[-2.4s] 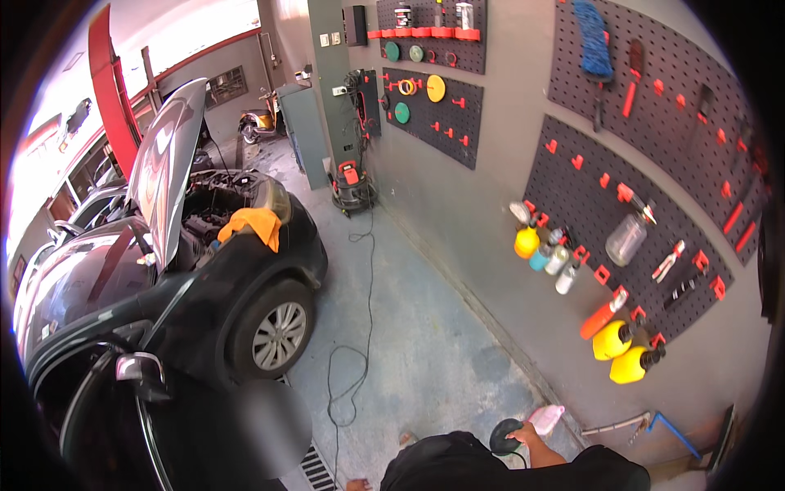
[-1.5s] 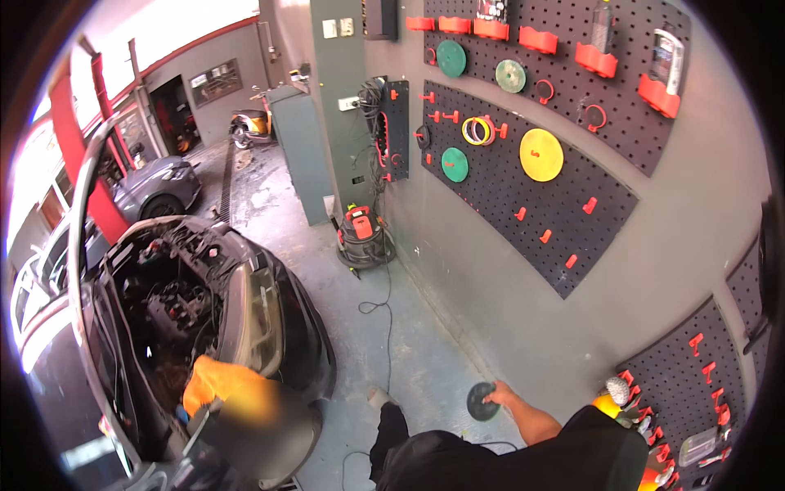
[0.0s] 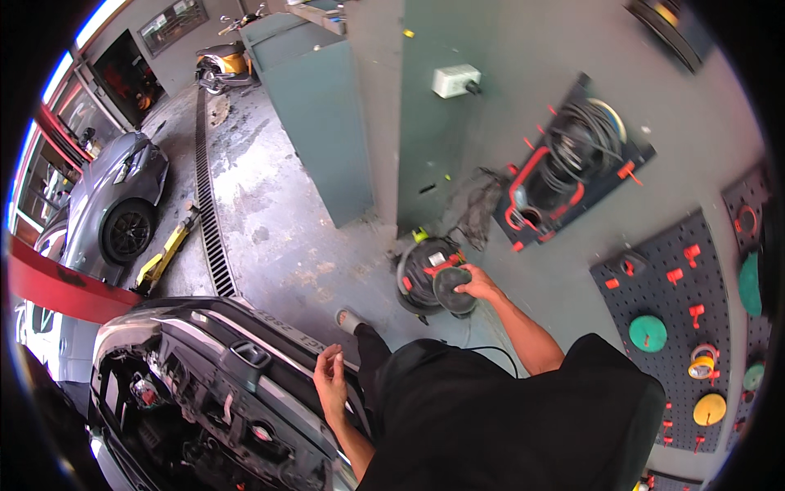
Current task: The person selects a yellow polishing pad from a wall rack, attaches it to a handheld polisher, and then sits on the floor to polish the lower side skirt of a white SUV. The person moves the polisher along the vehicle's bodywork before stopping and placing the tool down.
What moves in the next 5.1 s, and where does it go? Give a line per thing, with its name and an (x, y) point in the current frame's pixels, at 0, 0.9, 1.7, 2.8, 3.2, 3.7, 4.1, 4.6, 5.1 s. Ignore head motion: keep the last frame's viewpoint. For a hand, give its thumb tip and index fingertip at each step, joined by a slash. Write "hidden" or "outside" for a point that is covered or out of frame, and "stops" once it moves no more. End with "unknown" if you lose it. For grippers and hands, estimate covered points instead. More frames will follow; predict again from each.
dark grey-green polishing pad: (454, 290) (279, 174) (283, 89) (291, 87) (291, 87) hidden hidden hidden hidden
left hand: (339, 355)/(337, 346) (223, 227)/(226, 224) (204, 164)/(207, 162) (245, 154)/(255, 149) (258, 76)/(261, 70) unknown
right hand: (455, 291)/(460, 268) (278, 172)/(285, 160) (281, 89)/(293, 89) (281, 206)/(296, 212) (289, 259)/(307, 266) (357, 331)/(376, 342) (420, 356)/(433, 355) (491, 372)/(504, 359) (509, 358)/(523, 343)

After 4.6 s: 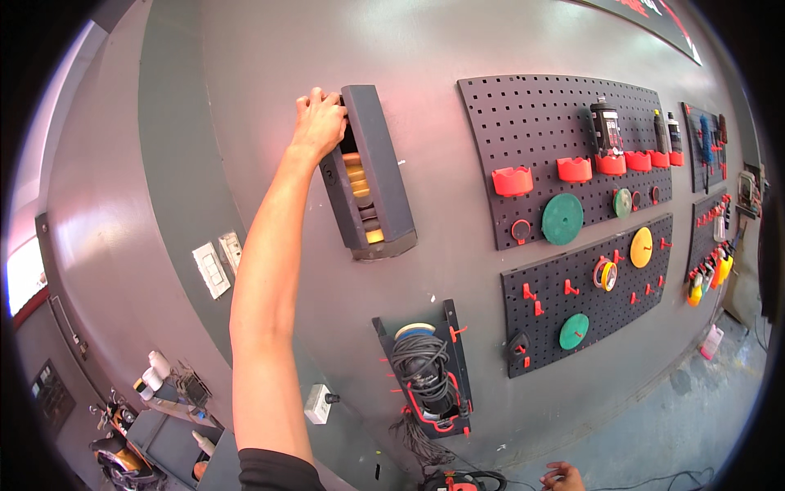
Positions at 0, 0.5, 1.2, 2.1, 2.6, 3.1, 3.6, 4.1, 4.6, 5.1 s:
yellow polishing pad with black backing: hidden (334, 125) (342, 95) (377, 170) (479, 328) (649, 425) (529, 450) (567, 448) (673, 407) (702, 401)
left hand: (342, 122)/(342, 117) (336, 154)/(331, 140) (318, 81)/(310, 84) (352, 202)/(359, 192) (443, 339)/(454, 331) (482, 413)/(503, 404) (494, 427)/(529, 435) (555, 446)/(560, 445) (667, 397)/(669, 400) (697, 387)/(701, 391)
right hand: (553, 478)/(547, 466) (549, 460)/(542, 447) (533, 469)/(525, 454) (521, 471)/(515, 454) (507, 435)/(535, 404) (649, 432)/(640, 424) (533, 460)/(537, 457) (573, 455)/(577, 453) (687, 409)/(678, 410) (716, 399)/(705, 397)

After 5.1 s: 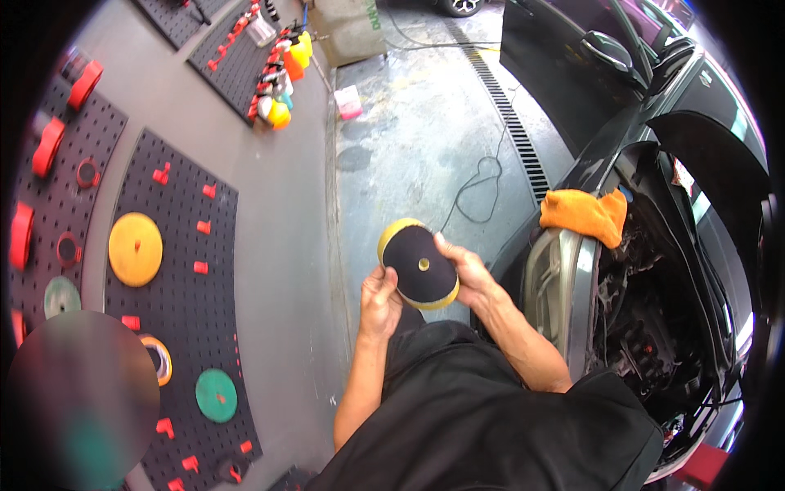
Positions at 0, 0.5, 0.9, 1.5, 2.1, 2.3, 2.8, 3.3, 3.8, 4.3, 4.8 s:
yellow polishing pad with black backing: (420, 264) (360, 133) (384, 85) (405, 28) outside outside outside outside outside outside outside
left hand: (389, 270)/(400, 260) (349, 146)/(349, 134) (372, 93)/(374, 84) (396, 30)/(397, 28) (417, 2)/outside outside outside outside outside outside outside
right hand: (441, 235)/(416, 246) (375, 122)/(376, 127) (399, 76)/(392, 86) (412, 18)/(408, 27) outside outside outside outside outside outside outside

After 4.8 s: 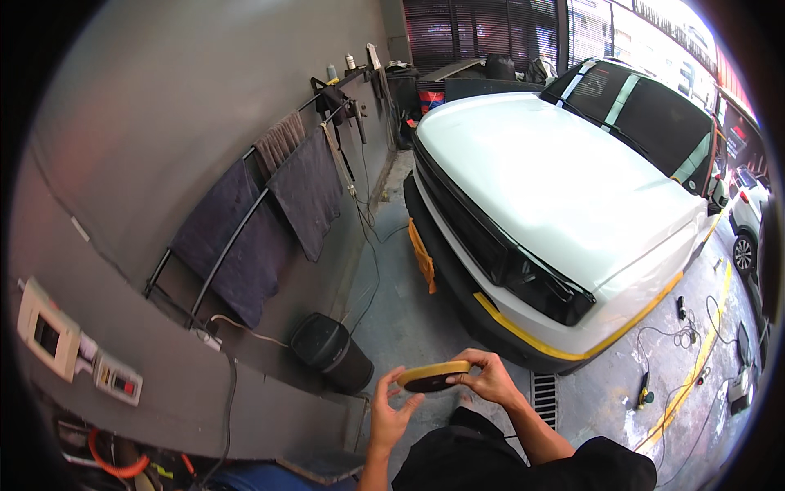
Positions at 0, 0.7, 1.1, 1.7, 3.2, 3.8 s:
yellow polishing pad with black backing: (433, 376) (375, 230) (361, 161) (401, 127) (412, 98) (425, 90)
left hand: (418, 392)/(403, 372) (371, 230)/(369, 219) (356, 158)/(356, 158) (398, 120)/(401, 117) (407, 98)/(410, 99) (420, 87)/(421, 88)
right hand: (449, 382)/(449, 368) (388, 235)/(376, 229) (374, 170)/(368, 152) (406, 129)/(410, 129) (414, 97)/(418, 98) (429, 89)/(431, 92)

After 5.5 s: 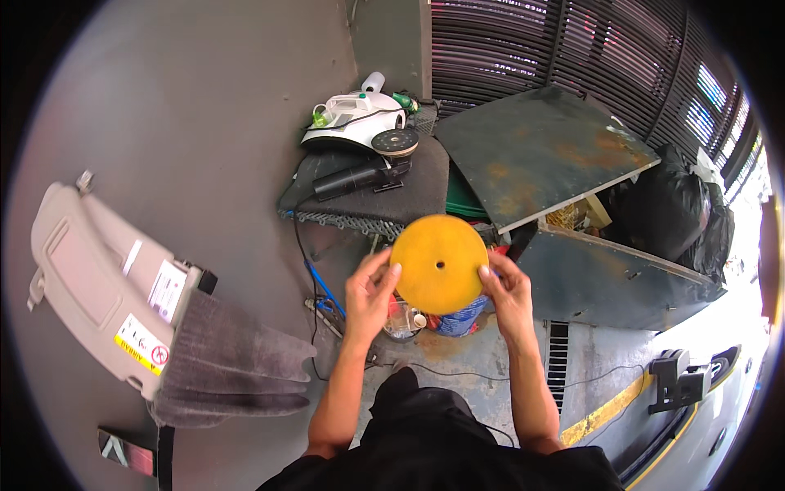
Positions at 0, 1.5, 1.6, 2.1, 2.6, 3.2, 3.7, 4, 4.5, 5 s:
yellow polishing pad with black backing: (439, 264) (395, 141) (395, 141) (393, 142) (394, 143) (394, 143) (385, 137) (356, 112) (462, 216) (512, 352)
black handheld polisher: (365, 173) (365, 173) (365, 173) (365, 173) (365, 173) (370, 177) (373, 169) (374, 159) (414, 254) (461, 369)
left hand: (400, 267)/(396, 246) (373, 140)/(366, 138) (373, 139)/(367, 137) (370, 141)/(365, 138) (369, 144)/(365, 138) (372, 198)/(364, 167) (371, 187)/(363, 168) (364, 189)/(366, 180) (346, 276)/(402, 299) (391, 356)/(414, 402)
right hand: (482, 269)/(478, 255) (420, 130)/(420, 140) (419, 129)/(420, 140) (417, 133)/(418, 142) (418, 133)/(418, 145) (419, 134)/(422, 141) (388, 207)/(393, 196) (392, 196)/(395, 183) (518, 247)/(462, 221) (523, 384)/(507, 354)

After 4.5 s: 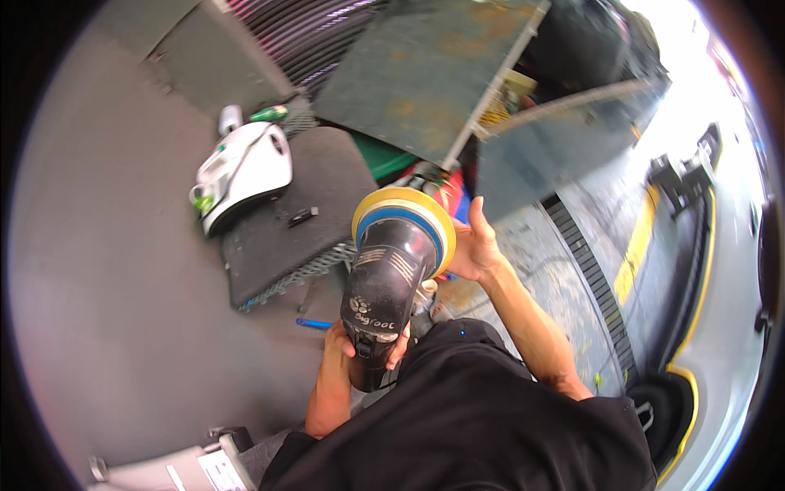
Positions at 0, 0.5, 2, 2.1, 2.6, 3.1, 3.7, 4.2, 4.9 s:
yellow polishing pad with black backing: (405, 209) (541, 292) (597, 309) (597, 308) (595, 308) (595, 307) (595, 309) (588, 304) (593, 308)
black handheld polisher: (386, 285) (510, 351) (550, 345) (550, 345) (548, 347) (549, 347) (545, 337) stops
left hand: (343, 358)/(408, 332) (438, 392)/(486, 405) (489, 358)/(509, 376) (488, 359)/(508, 377) (487, 360)/(508, 378) (487, 363)/(507, 377) (480, 344)/(503, 374) (479, 340)/(505, 367) (472, 345)/(501, 370)
right hand: (485, 197)/(408, 207) (570, 314)/(538, 296) unknown

